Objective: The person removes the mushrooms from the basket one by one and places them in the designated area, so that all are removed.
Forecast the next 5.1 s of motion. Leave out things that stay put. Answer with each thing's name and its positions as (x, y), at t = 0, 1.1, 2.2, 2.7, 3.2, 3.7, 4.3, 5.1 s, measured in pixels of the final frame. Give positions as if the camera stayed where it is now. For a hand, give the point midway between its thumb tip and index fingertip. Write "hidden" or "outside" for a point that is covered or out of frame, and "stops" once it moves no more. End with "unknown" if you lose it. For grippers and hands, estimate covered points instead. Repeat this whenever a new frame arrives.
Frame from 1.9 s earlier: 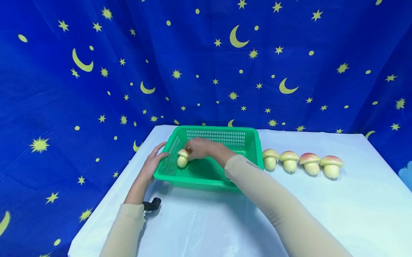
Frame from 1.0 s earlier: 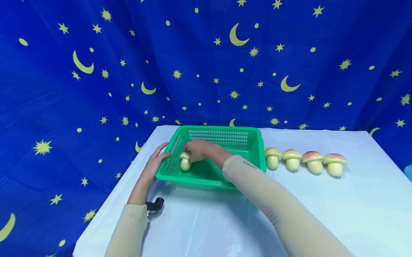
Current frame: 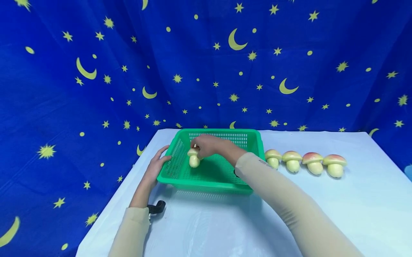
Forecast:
cream toy mushroom: (194, 158) (202, 149) (232, 140) (243, 136) (261, 134) (278, 132) (299, 135) (324, 142)
right hand: (193, 153) (201, 145) (230, 138) (242, 133) (261, 130) (278, 129) (299, 131) (324, 138)

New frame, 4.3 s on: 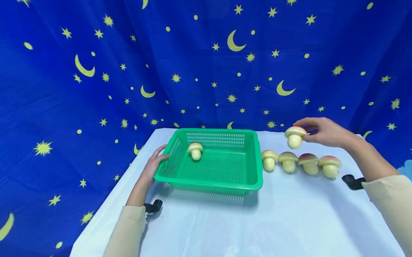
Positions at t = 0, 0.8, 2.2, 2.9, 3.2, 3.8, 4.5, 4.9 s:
cream toy mushroom: (295, 136) (321, 142) (353, 159) (355, 170) (352, 169) (349, 169) (353, 170) (353, 170)
right hand: (295, 132) (319, 140) (358, 157) (357, 167) (356, 167) (357, 169) (353, 167) (353, 166)

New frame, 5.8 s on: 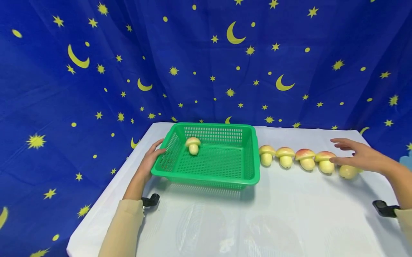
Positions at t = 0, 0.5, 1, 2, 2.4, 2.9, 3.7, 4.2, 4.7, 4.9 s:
right hand: (329, 151) (319, 146) (300, 136) (261, 125) (254, 126) (241, 120) (217, 126) (207, 130) (198, 134) (196, 135)

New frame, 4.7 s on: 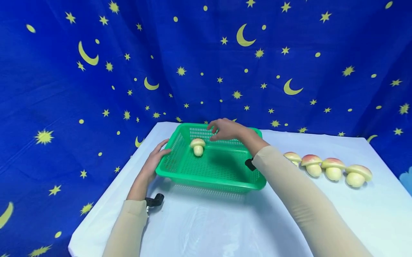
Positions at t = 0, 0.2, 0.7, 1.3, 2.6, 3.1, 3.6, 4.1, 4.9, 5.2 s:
cream toy mushroom: (198, 147) (198, 147) (198, 147) (196, 148) (189, 155) (191, 154) (197, 149) (200, 144) (212, 138) (217, 137)
right hand: (205, 135) (203, 136) (198, 140) (194, 142) (188, 149) (190, 150) (195, 146) (199, 141) (211, 134) (216, 132)

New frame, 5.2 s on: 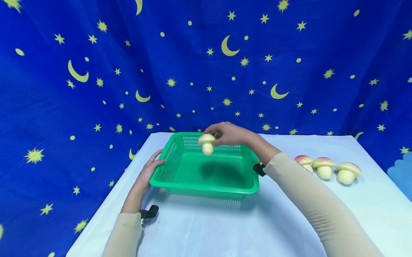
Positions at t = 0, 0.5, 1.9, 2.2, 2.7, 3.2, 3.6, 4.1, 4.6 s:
cream toy mushroom: (207, 143) (221, 137) (255, 138) (261, 137) (276, 139) (289, 144) (300, 145) (316, 147) hidden
right hand: (206, 139) (220, 133) (254, 134) (261, 134) (277, 135) (288, 140) (300, 141) (315, 143) unknown

